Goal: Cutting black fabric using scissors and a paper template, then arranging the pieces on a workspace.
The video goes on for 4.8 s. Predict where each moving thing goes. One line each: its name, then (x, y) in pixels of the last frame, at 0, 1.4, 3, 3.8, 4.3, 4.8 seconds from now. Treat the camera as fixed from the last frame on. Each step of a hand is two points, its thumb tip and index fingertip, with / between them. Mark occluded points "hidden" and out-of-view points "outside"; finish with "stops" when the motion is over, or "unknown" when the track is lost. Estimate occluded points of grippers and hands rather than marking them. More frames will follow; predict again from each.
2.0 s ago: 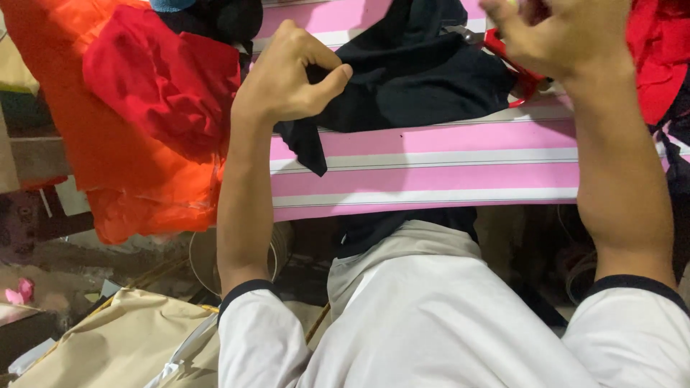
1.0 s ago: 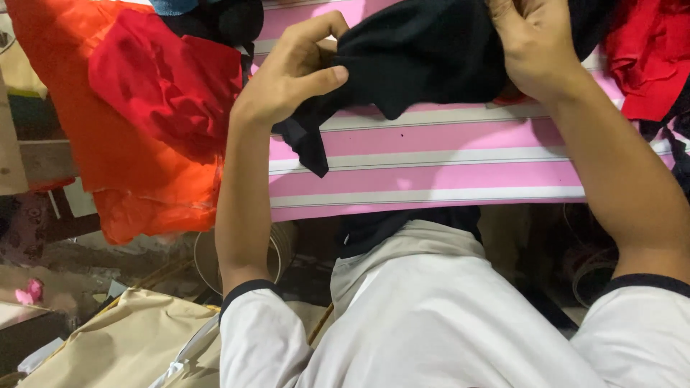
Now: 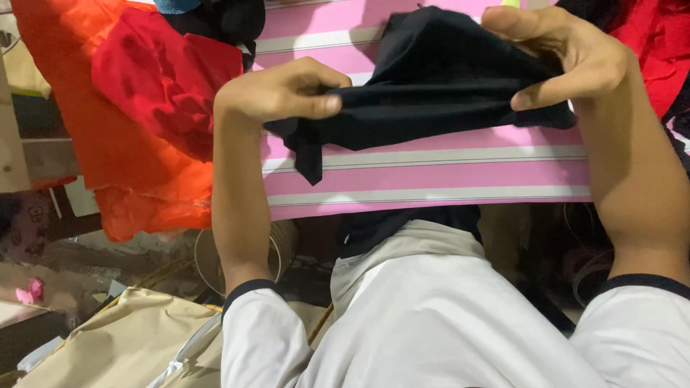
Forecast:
black fabric piece: (431, 88) (422, 62) (409, 65) (406, 69) (402, 66) (371, 68)
pale paper template: hidden hidden hidden (576, 56) (533, 70) (475, 88)
red-handled scissors: (511, 62) (511, 62) (511, 62) (534, 21) (571, 40) (571, 40)
left hand: (342, 107)/(316, 111) (399, 134)/(402, 69) (349, 129)/(359, 44) (367, 99)/(363, 38) (374, 81)/(368, 30) (418, 103)/(461, 65)
right hand: (524, 112)/(481, 22) (460, 71)/outside (519, 84)/(524, 6) outside unknown

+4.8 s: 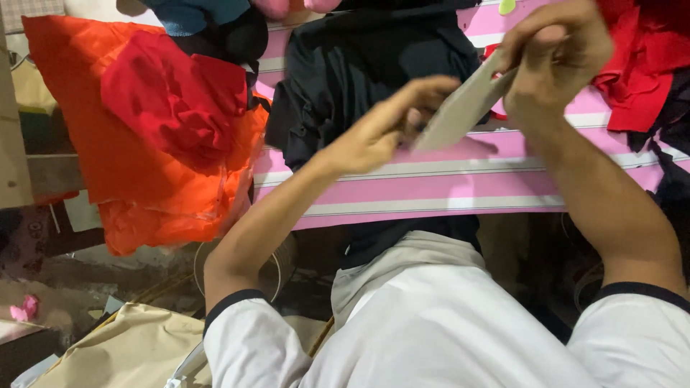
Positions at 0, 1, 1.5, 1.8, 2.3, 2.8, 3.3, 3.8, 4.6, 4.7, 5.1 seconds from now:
black fabric piece: (372, 78) (372, 78) (374, 93) (375, 89) (376, 88) (366, 84) stops
pale paper template: (466, 102) (404, 57) (426, 49) (435, 50) (438, 50) (428, 77) (422, 85) (422, 94) (421, 93) (421, 93) (429, 94)
left hand: (412, 117)/(452, 81) (390, 75)/(386, 70) (387, 75)/(377, 73) (369, 86)/(385, 58) (368, 152)/(385, 64) (367, 90)/(380, 51) (377, 119)/(380, 52) (378, 147)/(378, 48) (385, 109)/(389, 48) (396, 127)/(398, 56) (403, 146)/(395, 53)
right hand: (554, 35)/(518, 37) (462, 19)/(466, 22) (444, 50)/(460, 53) (461, 34)/(464, 26) (465, 33)/(454, 35) (455, 60)/(432, 26) (429, 96)/(420, 66) (425, 122)/(421, 77) (413, 130)/(424, 53) (416, 129)/(424, 52) (432, 130)/(439, 49)

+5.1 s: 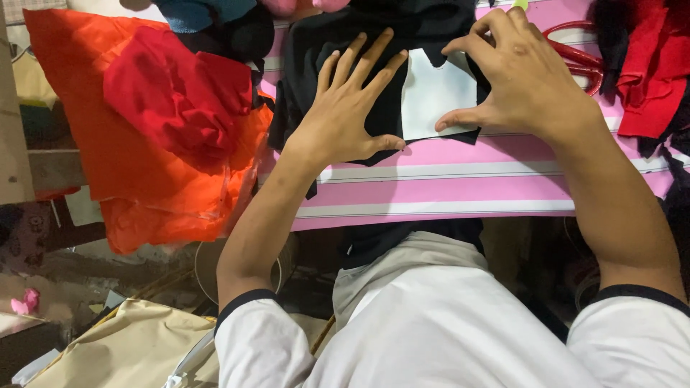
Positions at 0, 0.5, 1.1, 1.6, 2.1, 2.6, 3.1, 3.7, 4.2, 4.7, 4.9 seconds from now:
black fabric piece: (383, 97) (383, 97) (378, 81) (378, 83) (382, 85) (385, 77) (380, 73) (393, 78) (383, 80) stops
pale paper template: (438, 95) (449, 91) (442, 86) (457, 81) (502, 49) (480, 99) (487, 107) (489, 85) (437, 85) stops
left hand: (410, 147)/(404, 52) (405, 156)/(390, 51) (396, 113)/(382, 47) (381, 118)/(391, 42) (376, 135)/(392, 37) (372, 76)/(373, 15) (353, 75)/(366, 8) (401, 87)/(399, 46) (395, 113)/(401, 30) (404, 105)/(408, 49) (401, 102)/(404, 52)
right hand: (440, 131)/(450, 49) (447, 128)/(462, 41) (450, 126)/(466, 23) (468, 119)/(478, 32) (555, 8)/outside (440, 87)/(457, 38) (436, 112)/(445, 41) (514, 52)/(492, 48) (439, 63)/(424, 18) (459, 96)/(457, 22) (459, 96)/(458, 23)

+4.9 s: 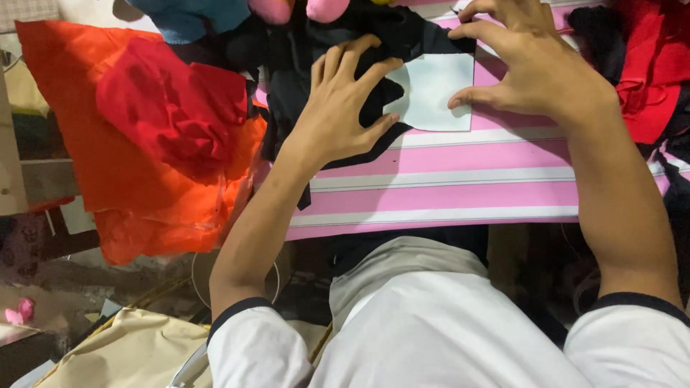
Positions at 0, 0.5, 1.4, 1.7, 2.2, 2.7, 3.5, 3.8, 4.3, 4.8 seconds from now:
pale paper template: (431, 93) (452, 88) (470, 82) (473, 84) (475, 86) (486, 89) (412, 71) (407, 87) (408, 94) (424, 72)
left hand: (395, 113)/(398, 64) (374, 101)/(384, 40) (370, 111)/(381, 25) (371, 108)/(380, 26) (369, 98)/(376, 23) (368, 98)/(373, 28) (382, 64)/(380, 58) (372, 62)/(384, 47) (380, 62)/(390, 53) (372, 70)/(381, 39)
right hand: (453, 107)/(450, 34) (468, 104)/(455, 44) (467, 118)/(457, 45) (473, 120)/(458, 41) (475, 121)/(458, 39) (484, 89)/(492, 51) (422, 94)/(442, 60) (416, 138)/(439, 29) (413, 138)/(424, 52) (431, 120)/(445, 33)

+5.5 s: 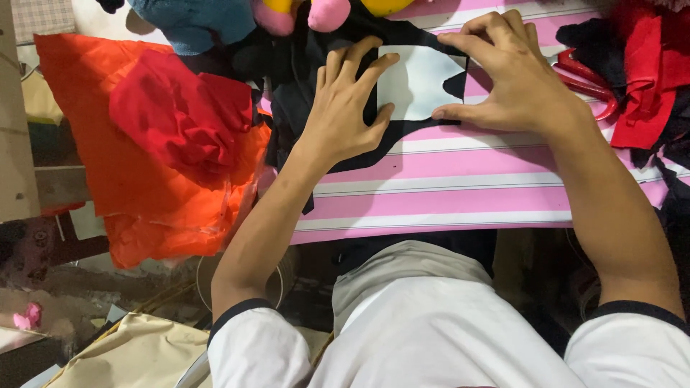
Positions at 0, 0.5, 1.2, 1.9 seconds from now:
right hand: (439, 120)/(439, 37) (490, 47)/(473, 22) (447, 126)/(446, 53) (448, 115)/(442, 61)

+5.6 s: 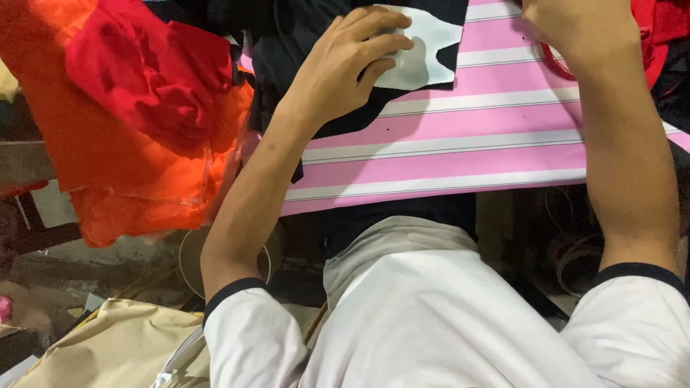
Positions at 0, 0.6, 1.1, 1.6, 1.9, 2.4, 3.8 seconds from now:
left hand: (389, 58)/(407, 46) (401, 82)/(412, 65) (414, 71)/(417, 75) (404, 73)/(420, 71) (405, 75)/(419, 72) (406, 74)/(422, 71) (399, 75)/(417, 72)
right hand: (527, 14)/(535, 20) (501, 29)/(500, 25) (432, 56)/(435, 49) (433, 93)/(430, 78) (424, 94)/(422, 83) (431, 87)/(437, 82) (426, 88)/(439, 88)

